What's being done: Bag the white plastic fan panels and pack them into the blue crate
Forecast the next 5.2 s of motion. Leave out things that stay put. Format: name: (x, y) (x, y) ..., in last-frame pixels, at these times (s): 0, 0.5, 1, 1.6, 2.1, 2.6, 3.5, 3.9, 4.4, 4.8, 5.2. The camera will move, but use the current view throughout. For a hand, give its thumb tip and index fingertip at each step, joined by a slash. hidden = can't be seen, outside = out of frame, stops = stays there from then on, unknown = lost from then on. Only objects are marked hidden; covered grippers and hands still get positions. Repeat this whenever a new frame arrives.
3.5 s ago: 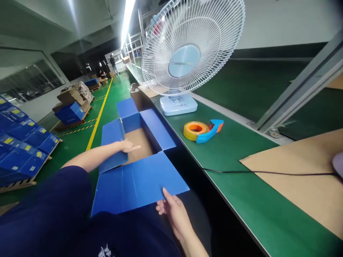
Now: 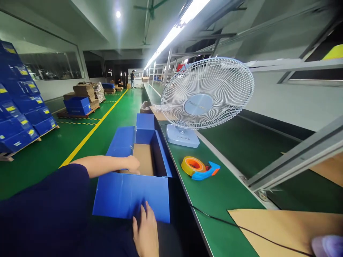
blue cardboard box: (140, 164) (134, 164) (135, 161) (137, 156) (139, 155) (149, 161) stops
left hand: (144, 173)/(137, 168) (108, 149)/(103, 141) (109, 161)/(104, 162) (110, 160)/(104, 159) (131, 152)/(126, 151) (149, 207)/(149, 208) outside unknown
right hand: (137, 216)/(141, 205) (143, 196)/(142, 176) (146, 189)/(142, 176) (147, 187)/(143, 179) (145, 187)/(143, 175) (154, 245)/(162, 248) outside outside unknown

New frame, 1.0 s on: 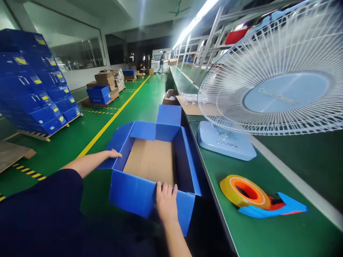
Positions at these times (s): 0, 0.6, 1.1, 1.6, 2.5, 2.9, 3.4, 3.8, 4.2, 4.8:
blue cardboard box: (151, 168) (154, 161) (156, 162) (170, 177) stops
left hand: (122, 158)/(118, 158) (124, 157)/(118, 155) (147, 152)/(142, 150) (164, 228)/(164, 227) outside unknown
right hand: (161, 199)/(159, 182) (163, 196)/(159, 185) (161, 198)/(159, 182) outside outside unknown

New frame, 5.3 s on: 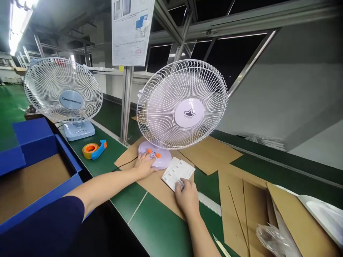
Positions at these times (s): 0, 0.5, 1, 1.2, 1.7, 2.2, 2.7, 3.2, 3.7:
white plastic fan panel: (325, 218) (325, 218) (325, 218) (325, 218) (325, 218) (325, 218) outside outside outside
left hand: (158, 171)/(156, 157) (147, 164)/(150, 155) (146, 175)/(149, 160) (144, 183)/(147, 174) (142, 180)/(144, 175) (142, 178)/(143, 174) stops
right hand: (178, 182)/(180, 178) (176, 182)/(176, 179) (175, 181)/(177, 179) (175, 181)/(176, 179) (178, 180)/(178, 178) (209, 204)/(213, 199) unknown

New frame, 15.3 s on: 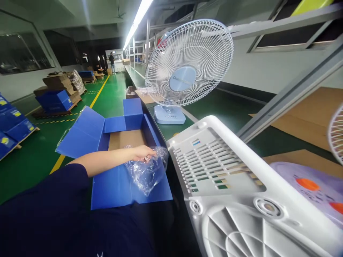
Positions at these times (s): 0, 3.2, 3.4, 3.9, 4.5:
white plastic fan panel: hidden (157, 189) (146, 185) (144, 165) (132, 132)
clear plastic bag: (147, 169) (172, 209) (158, 203) (149, 180) (134, 136)
left hand: (160, 154)/(156, 158) (171, 191)/(186, 183) (139, 167)/(154, 159) (126, 156)/(133, 152) (129, 136)/(131, 129)

